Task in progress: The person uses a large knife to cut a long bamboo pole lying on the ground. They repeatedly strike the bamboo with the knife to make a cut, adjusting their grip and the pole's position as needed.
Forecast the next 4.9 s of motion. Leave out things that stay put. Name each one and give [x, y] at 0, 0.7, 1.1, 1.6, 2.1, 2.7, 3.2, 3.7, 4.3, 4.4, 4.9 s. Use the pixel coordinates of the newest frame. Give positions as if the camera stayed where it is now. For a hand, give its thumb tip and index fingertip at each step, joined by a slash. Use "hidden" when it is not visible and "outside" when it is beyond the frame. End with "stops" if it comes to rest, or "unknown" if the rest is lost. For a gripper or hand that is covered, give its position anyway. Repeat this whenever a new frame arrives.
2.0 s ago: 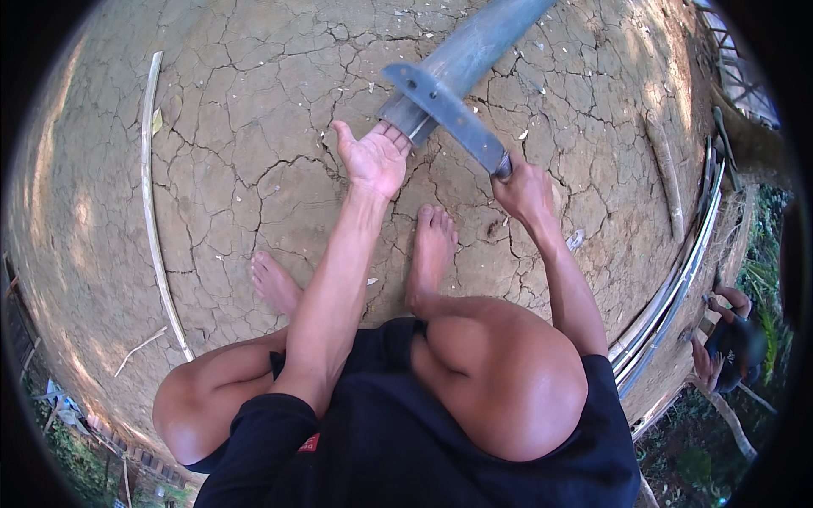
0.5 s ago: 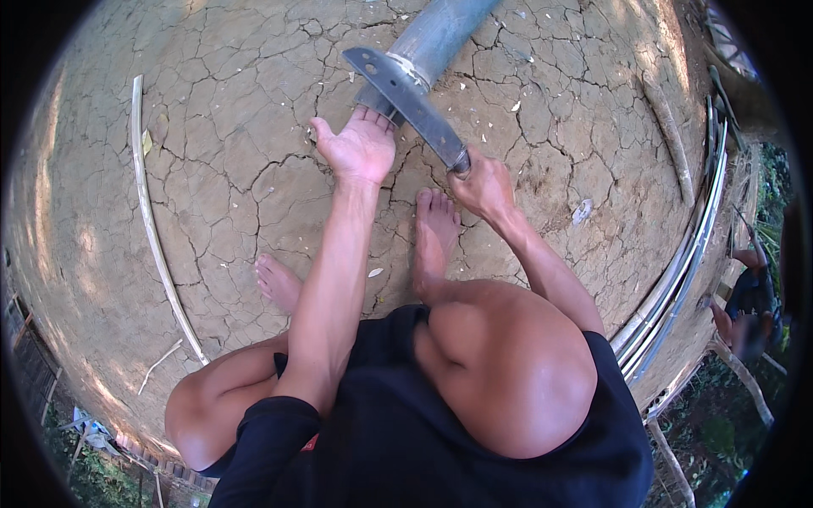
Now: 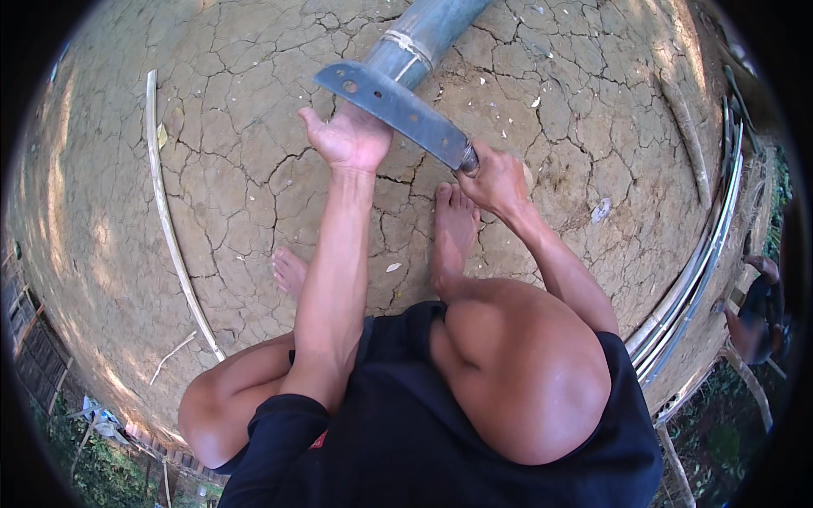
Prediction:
large knife with holes in the blade: [406, 116] [431, 106] [470, 72] [446, 85] [420, 75] [471, 48] [472, 57] [483, 51] [436, 97] [449, 88] [443, 111]
thick green bamboo pole: [422, 38] [444, 41] [442, 46] [419, 40] [429, 29] [428, 35] [425, 44] [431, 45] [457, 24] [458, 28] [456, 32]
left hand: [295, 107]/[365, 70] [315, 108]/[393, 85] [325, 107]/[393, 86] [355, 75]/[375, 71] [302, 94]/[378, 72] [305, 96]/[380, 69] [313, 92]/[383, 72] [369, 76]/[382, 75] [377, 94]/[400, 87] [368, 93]/[399, 81] [323, 108]/[398, 88]
right hand: [461, 170]/[467, 154] [504, 142]/[510, 136] [515, 126]/[521, 123] [488, 154]/[496, 145] [480, 134]/[486, 126] [495, 120]/[502, 113] [500, 117]/[506, 113] [501, 105]/[508, 100] [499, 142]/[505, 132] [504, 145]/[509, 133] [506, 151]/[509, 141]

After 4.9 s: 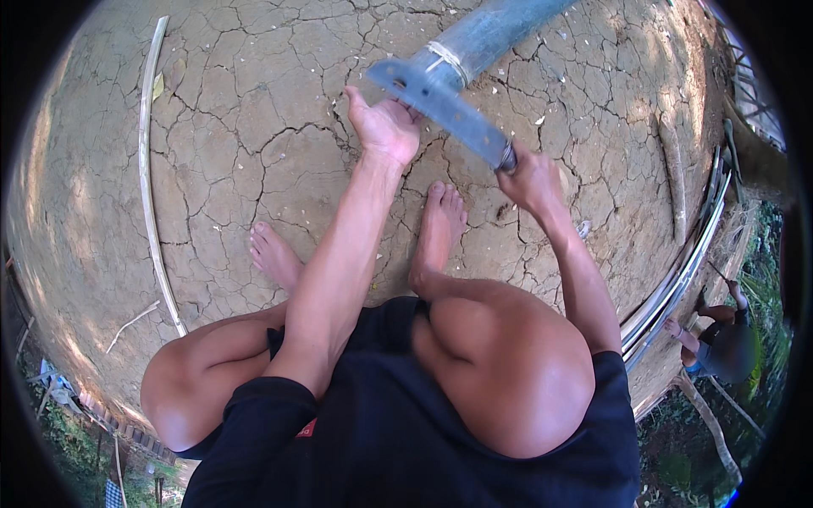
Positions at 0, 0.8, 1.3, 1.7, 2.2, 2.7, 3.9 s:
large knife with holes in the blade: [451, 112] [458, 95] [448, 112] [506, 43] [478, 82] [466, 104] [452, 110]
thick green bamboo pole: [483, 41] [481, 33] [492, 26] [505, 25] [499, 44] [500, 41] [478, 56]
left hand: [336, 86]/[411, 81] [336, 88]/[412, 77] [332, 92]/[408, 80] [385, 77]/[418, 73] [402, 92]/[421, 98] [360, 101]/[424, 94] [383, 104]/[414, 103]
right hand: [505, 161]/[509, 152] [525, 144]/[529, 140] [523, 151]/[530, 145] [530, 116]/[534, 116] [507, 154]/[515, 149] [508, 163]/[517, 156] [492, 166]/[497, 158]

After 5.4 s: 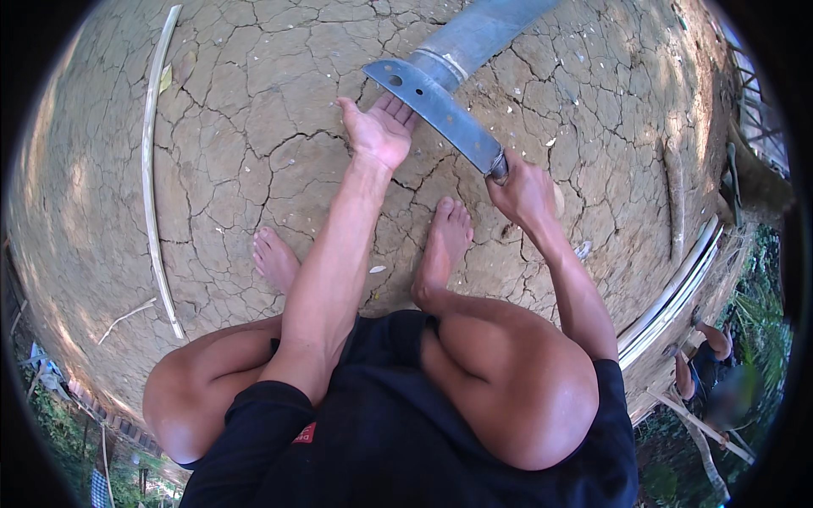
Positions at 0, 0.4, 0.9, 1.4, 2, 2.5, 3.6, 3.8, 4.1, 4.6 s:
large knife with holes in the blade: [445, 116] [459, 88] [473, 101] [458, 127] [473, 118] [458, 133] [477, 134] [480, 117] [502, 111] [511, 91]
thick green bamboo pole: [470, 42] [480, 37] [492, 46] [490, 49] [500, 44] [506, 49] [512, 51] [513, 52] [526, 44] [528, 47]
left hand: [336, 95]/[398, 87] [335, 99]/[404, 88] [345, 109]/[416, 101] [346, 108]/[416, 99] [348, 109]/[415, 100] [354, 109]/[426, 105] [366, 112]/[438, 114] [367, 109]/[438, 110] [366, 110]/[436, 110] [369, 116]/[444, 118]
right hand: [494, 177]/[504, 167] [505, 141]/[513, 136] [517, 157]/[523, 151] [522, 152]/[527, 145] [521, 163]/[528, 156] [518, 161]/[525, 154] [529, 177]/[536, 166] [523, 176]/[530, 168] [544, 165]/[548, 159] [535, 166]/[542, 159]

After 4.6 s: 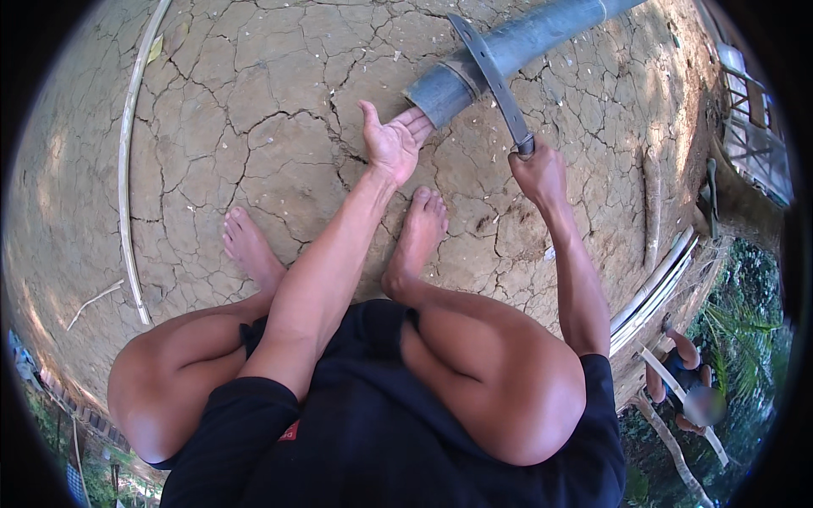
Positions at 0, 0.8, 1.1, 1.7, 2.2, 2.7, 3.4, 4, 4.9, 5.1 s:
large knife with holes in the blade: [497, 86] [521, 88] [557, 101] [466, 120] [449, 146] [503, 112] [473, 133] [465, 99] [521, 92] [456, 113]
thick green bamboo pole: [518, 44] [529, 55] [522, 56] [519, 59] [518, 60] [513, 68] [510, 69] [499, 59] [474, 65] [498, 57]
left hand: [353, 100]/[427, 108] [379, 94]/[436, 109] [425, 90]/[436, 93] [362, 86]/[424, 92] [361, 85]/[432, 97] [361, 92]/[440, 104] [365, 95]/[438, 106] [344, 83]/[423, 84] [338, 77]/[415, 77] [332, 79]/[410, 75]
right hand: [515, 160]/[523, 154] [537, 159]/[543, 155] [541, 171]/[549, 171] [497, 180]/[503, 174] [507, 182]/[515, 180] [515, 178]/[522, 176] [522, 182]/[529, 179] [495, 162]/[499, 156] [498, 150]/[505, 148] [488, 158]/[494, 151]

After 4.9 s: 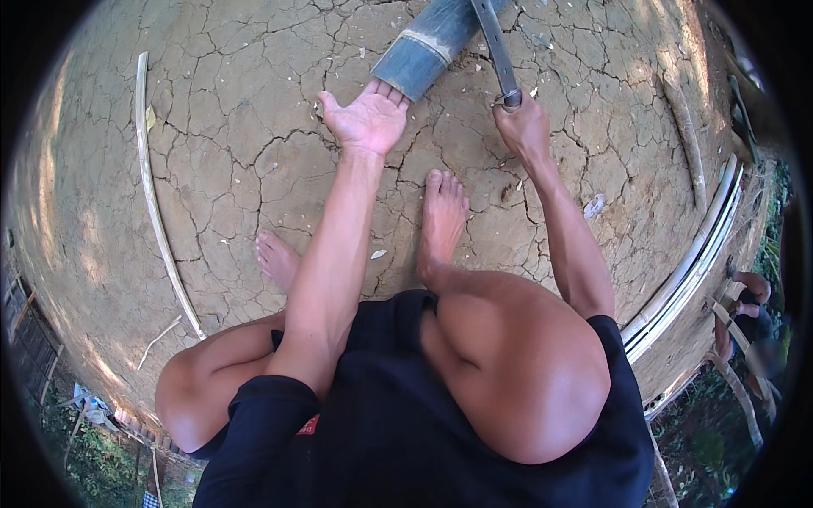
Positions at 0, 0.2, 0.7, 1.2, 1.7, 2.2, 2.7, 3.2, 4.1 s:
large knife with holes in the blade: [497, 47] [439, 88] [443, 102] [504, 47] [497, 59] [478, 119] [576, 57] [440, 97] [461, 99]
thick green bamboo pole: [437, 36] [454, 19] [455, 15] [477, 13] [465, 20] [493, 23] [523, 7] outside outside
left hand: [310, 94]/[386, 67] [304, 98]/[376, 68] [312, 95]/[387, 71] [329, 89]/[414, 76] [324, 85]/[412, 72] [366, 98]/[449, 95] [423, 91]/[456, 95] [335, 71]/[398, 65] [334, 89]/[410, 72]
right hand: [495, 113]/[502, 109] [487, 125]/[491, 116] [509, 131]/[510, 117] [520, 127]/[529, 120] [518, 128]/[525, 121] [541, 151]/[547, 144] [563, 121]/[572, 126] [494, 140]/[503, 133] [523, 129]/[529, 123]

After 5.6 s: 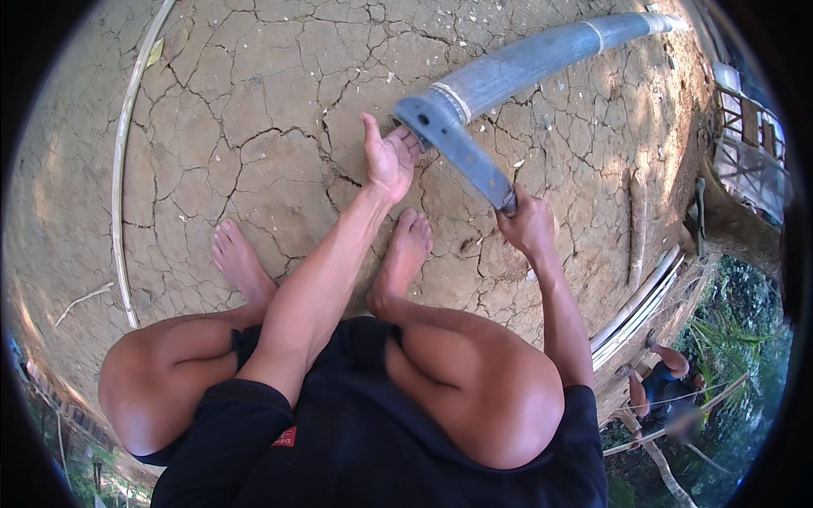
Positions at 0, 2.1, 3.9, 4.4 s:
large knife with holes in the blade: [462, 151] [556, 193] [527, 206] [528, 203]
thick green bamboo pole: [533, 60] [581, 62] [391, 11] [386, 24]
left hand: [360, 110]/[426, 116] [420, 128]/[417, 128] [150, 221]/[146, 164] [287, 87]/[280, 27]
right hand: [505, 200]/[514, 197] [516, 209]/[511, 218] [497, 237]/[500, 239] [496, 235]/[500, 238]

